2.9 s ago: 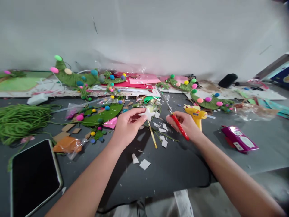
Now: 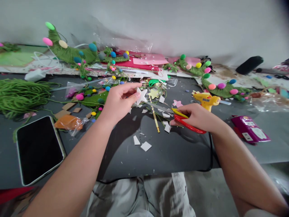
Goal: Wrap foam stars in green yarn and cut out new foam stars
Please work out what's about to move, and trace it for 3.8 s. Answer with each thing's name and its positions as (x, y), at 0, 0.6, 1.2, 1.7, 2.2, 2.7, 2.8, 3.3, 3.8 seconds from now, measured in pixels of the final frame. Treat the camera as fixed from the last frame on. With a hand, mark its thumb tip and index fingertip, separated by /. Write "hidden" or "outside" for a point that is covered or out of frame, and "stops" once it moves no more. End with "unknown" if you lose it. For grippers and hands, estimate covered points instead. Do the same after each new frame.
white foam star: (141, 96) (139, 90) (163, 106) (163, 106) (154, 96) (143, 90) (139, 88) stops
scissors with red and yellow handles: (173, 114) (176, 109) (185, 90) (183, 90) (181, 92) (178, 96) (175, 99) (170, 108) (170, 108)
left hand: (142, 95)/(143, 86) (140, 91)/(137, 86) (165, 108)/(157, 104) (165, 108)/(158, 104) (156, 101)/(151, 93) (143, 88)/(141, 83) (139, 85)/(138, 82) (137, 84)/(137, 84) (137, 84)/(137, 84)
right hand: (168, 125)/(187, 121) (168, 118)/(185, 116) (165, 110)/(177, 107) (165, 107)/(174, 106) (173, 100)/(184, 99) (167, 104)/(178, 106) (165, 107)/(176, 108) (161, 116)/(172, 116) (160, 117)/(173, 117)

